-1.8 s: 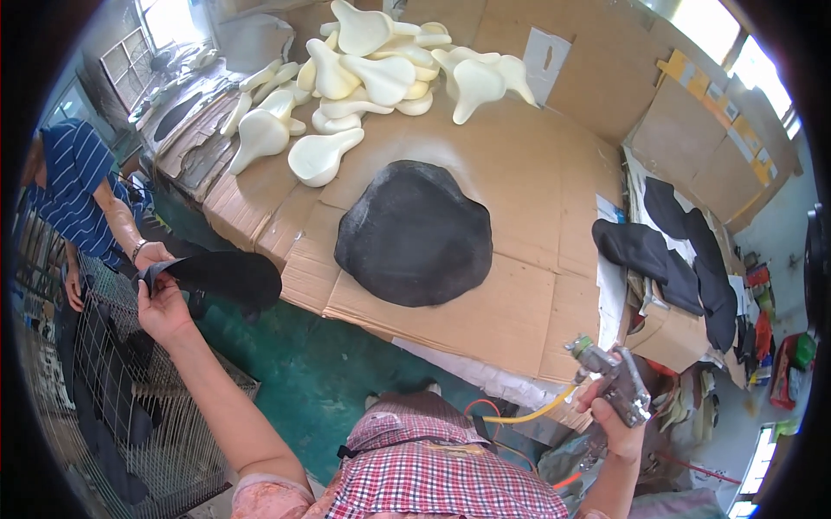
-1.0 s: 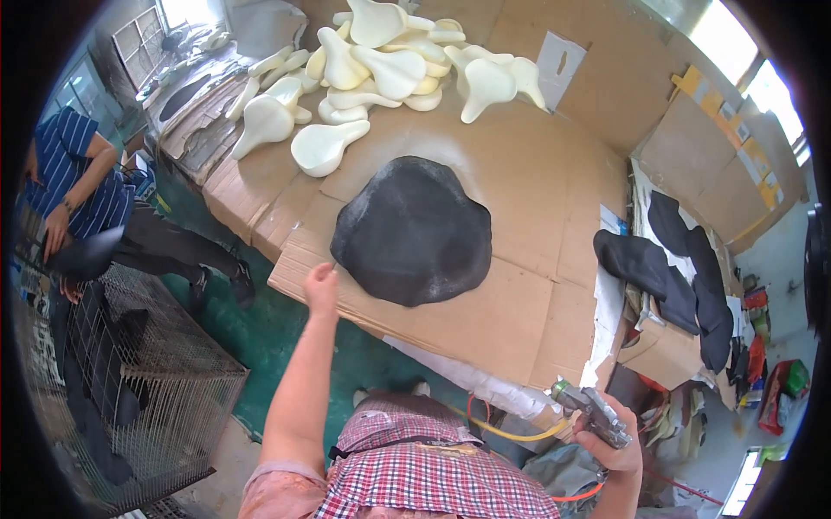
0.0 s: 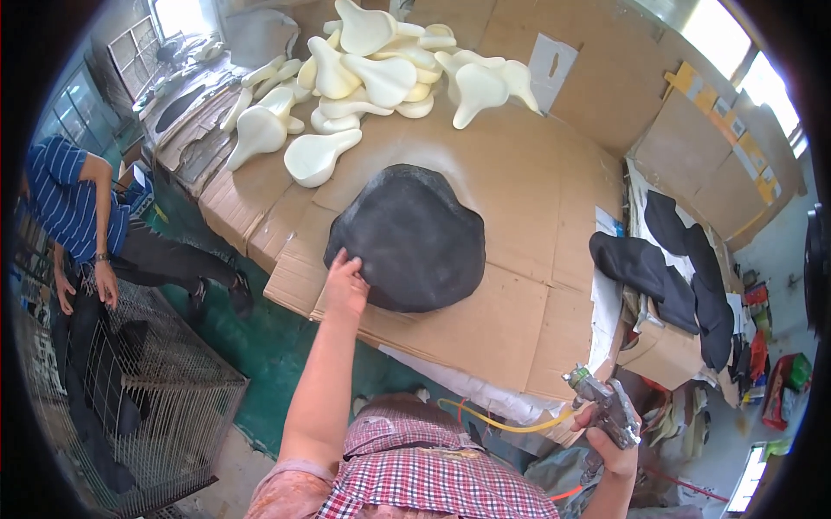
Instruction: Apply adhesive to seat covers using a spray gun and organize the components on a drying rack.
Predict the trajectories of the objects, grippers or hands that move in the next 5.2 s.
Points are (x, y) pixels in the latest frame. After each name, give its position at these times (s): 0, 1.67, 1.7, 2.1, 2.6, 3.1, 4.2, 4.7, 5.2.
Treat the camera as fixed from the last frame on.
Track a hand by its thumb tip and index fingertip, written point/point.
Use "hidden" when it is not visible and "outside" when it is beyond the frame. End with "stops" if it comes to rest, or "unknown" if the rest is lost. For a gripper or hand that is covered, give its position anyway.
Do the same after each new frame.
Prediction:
metal spray gun: (608, 405) (593, 419) (589, 422) (613, 413) (616, 403) (600, 420) (610, 398) (595, 431) (615, 401)
black seat cover: hidden (410, 240) (410, 240) (410, 239) (415, 241) (271, 253) (109, 220) (109, 220) hidden
left hand: (356, 260)/(348, 247) (353, 277)/(346, 267) (356, 277)/(349, 267) (356, 268)/(353, 267) (383, 276)/(370, 263) (213, 229)/(228, 212) (161, 268)/(164, 263) (359, 278)/(351, 268) (363, 269)/(351, 264)
right hand: (591, 434)/(601, 388) (578, 443)/(584, 400) (573, 449)/(578, 406) (597, 439)/(608, 396) (599, 426)/(610, 387) (581, 451)/(587, 403) (592, 429)/(600, 381) (573, 462)/(580, 418) (597, 425)/(607, 384)

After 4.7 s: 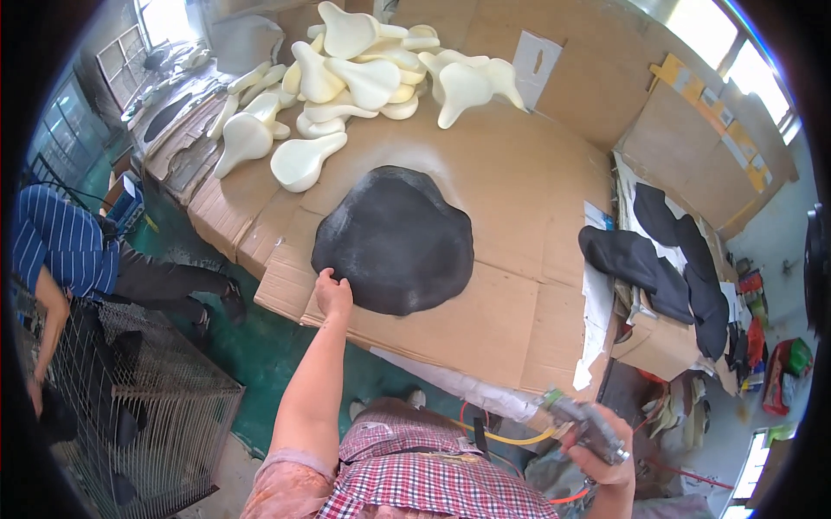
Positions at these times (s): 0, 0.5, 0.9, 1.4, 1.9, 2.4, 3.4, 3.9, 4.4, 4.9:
metal spray gun: (590, 426) (608, 394) (598, 409) (600, 427) (612, 404) (595, 407) (599, 397) (606, 414) (587, 394) (601, 410)
black seat cover: (395, 240) (400, 238) (386, 246) (163, 280) (141, 241) (51, 321) hidden hidden hidden hidden
black seat cover: hidden hidden hidden (388, 241) (388, 241) (388, 241) (397, 238) (210, 269) (173, 262) (49, 297)
left hand: (344, 281)/(335, 272) (348, 272)/(335, 268) (328, 229)/(322, 214) (132, 269)/(132, 259) (143, 286)/(147, 278) (343, 279)/(334, 269) (366, 267)/(347, 257) (164, 244)/(170, 228) (141, 277)/(145, 263) (310, 272)/(303, 262)
right hand: (569, 458)/(573, 413) (591, 420)/(599, 377) (584, 438)/(592, 390) (584, 452)/(596, 405) (592, 427)/(607, 382) (580, 436)/(586, 389) (585, 423)/(594, 377) (585, 442)/(599, 393) (566, 424)/(579, 372) (580, 439)/(589, 391)

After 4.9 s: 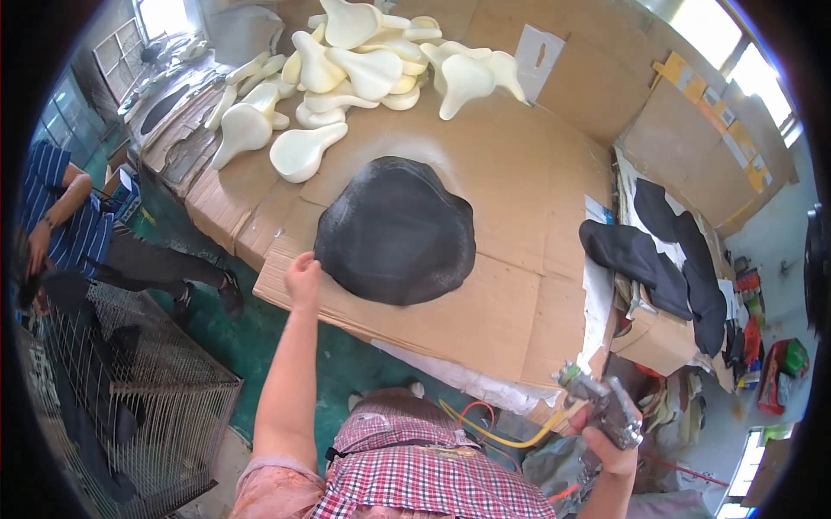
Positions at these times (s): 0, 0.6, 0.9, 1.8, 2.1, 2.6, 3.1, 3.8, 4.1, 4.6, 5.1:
metal spray gun: (605, 404) (590, 419) (602, 411) (624, 404) (585, 407) (602, 409) (599, 379) (608, 375) (611, 397) (609, 415) (609, 395)
black seat cover: (396, 231) (405, 228) (405, 229) (210, 243) (183, 249) (65, 251) hidden hidden hidden hidden hidden
black seat cover: hidden hidden hidden (403, 230) (403, 230) (403, 230) (395, 232) (405, 231) (395, 220) (195, 242) (146, 208)
left hand: (316, 263)/(310, 253) (349, 258)/(345, 255) (357, 257)/(345, 257) (148, 235)/(147, 212) (135, 262)/(134, 248) (287, 258)/(280, 248) (343, 265)/(338, 262) (371, 259)/(364, 246) (334, 208)/(331, 187) (149, 249)/(148, 236) (152, 265)/(152, 257)
right hand: (585, 432)/(594, 384) (580, 442)/(586, 399) (588, 437)/(592, 394) (605, 429)/(617, 385) (571, 439)/(574, 390) (589, 433)/(598, 386) (582, 406)/(591, 361) (592, 397)/(605, 356) (593, 426)/(606, 376) (589, 441)/(602, 396) (590, 416)/(607, 375)

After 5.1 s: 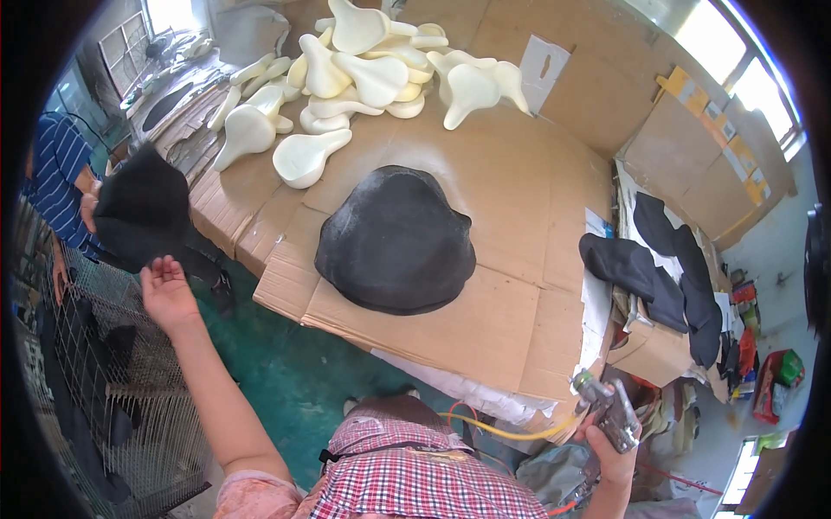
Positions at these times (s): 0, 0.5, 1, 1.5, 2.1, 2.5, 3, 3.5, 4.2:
metal spray gun: (608, 409) (590, 410) (610, 402) (609, 396) (618, 411) (604, 383) (593, 370) (609, 325) (610, 340)
black seat cover: (396, 240) (396, 240) (405, 238) (416, 230) (195, 236) (177, 261) (65, 256) hidden hidden
black seat cover: hidden hidden hidden hidden (395, 238) (395, 238) (395, 238) (398, 235) (414, 204)
left hand: (148, 270)/(148, 260) (353, 276)/(345, 269) (356, 264)/(349, 259) (369, 224)/(365, 201) (145, 244)/(146, 228) (133, 262)/(137, 248) (292, 255)/(289, 248) (347, 265)/(342, 259) (397, 149)/(394, 136)
right hand: (589, 430)/(606, 390) (576, 437)/(582, 392) (592, 432)/(601, 390) (593, 423)/(604, 379) (600, 439)/(614, 392) (583, 407)/(601, 359) (571, 402)/(581, 349) (598, 354)/(599, 307) (601, 371)/(600, 323)

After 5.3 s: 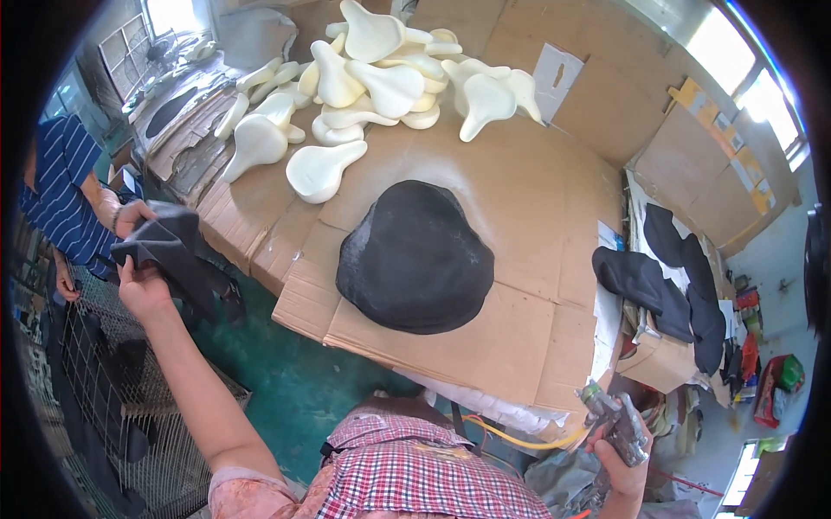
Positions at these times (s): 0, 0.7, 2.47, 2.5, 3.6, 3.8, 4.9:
metal spray gun: (618, 420) (592, 421) (592, 436) (586, 437) (596, 388) (590, 414) (543, 349)
black seat cover: (415, 257) (415, 257) (206, 212) (199, 212) (70, 390) hidden hidden
black seat cover: hidden hidden (415, 253) (415, 253) (417, 252) (415, 251) (185, 217)
left hand: (126, 257)/(124, 246) (353, 288)/(345, 282) (139, 198)/(144, 185) (136, 206)/(141, 192) (353, 276)/(351, 270) (360, 275)/(356, 268) (217, 169)/(204, 156)
right hand: (598, 447)/(615, 400) (572, 447)/(582, 402) (577, 458)/(586, 413) (571, 464)/(576, 418) (570, 422)/(585, 376) (568, 448)/(577, 400) (544, 370)/(539, 339)

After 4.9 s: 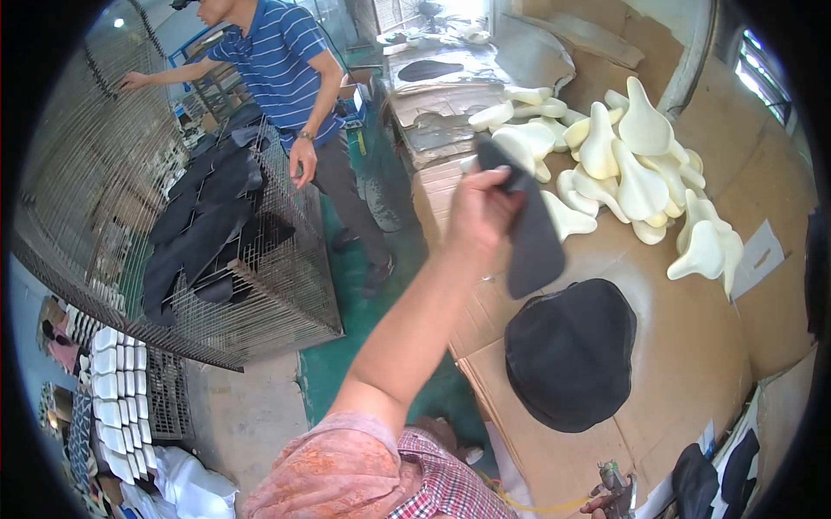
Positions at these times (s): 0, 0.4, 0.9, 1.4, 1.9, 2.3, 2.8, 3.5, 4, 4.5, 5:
metal spray gun: (614, 493) outside outside outside outside outside outside outside outside outside outside
black seat cover: (526, 221) (400, 211) (412, 206) (406, 170) (306, 135) hidden hidden hidden hidden hidden hidden
black seat cover: (570, 354) (570, 354) (570, 354) (570, 354) (570, 354) (583, 351) (590, 354) (687, 276) (491, 147) (458, 111) (246, 142)
left hand: (502, 170)/(493, 148) (348, 150)/(353, 146) (341, 159)/(346, 148) (330, 165)/(337, 165) (516, 323)/(514, 314) (517, 330)/(516, 325) (530, 323)/(518, 318) (618, 180)/(618, 175) (415, 110)/(423, 105) (401, 135)/(405, 127) (514, 332)/(514, 319)
right hand: (602, 508)/(618, 483) outside/(635, 513) outside outside outside outside outside outside outside outside outside

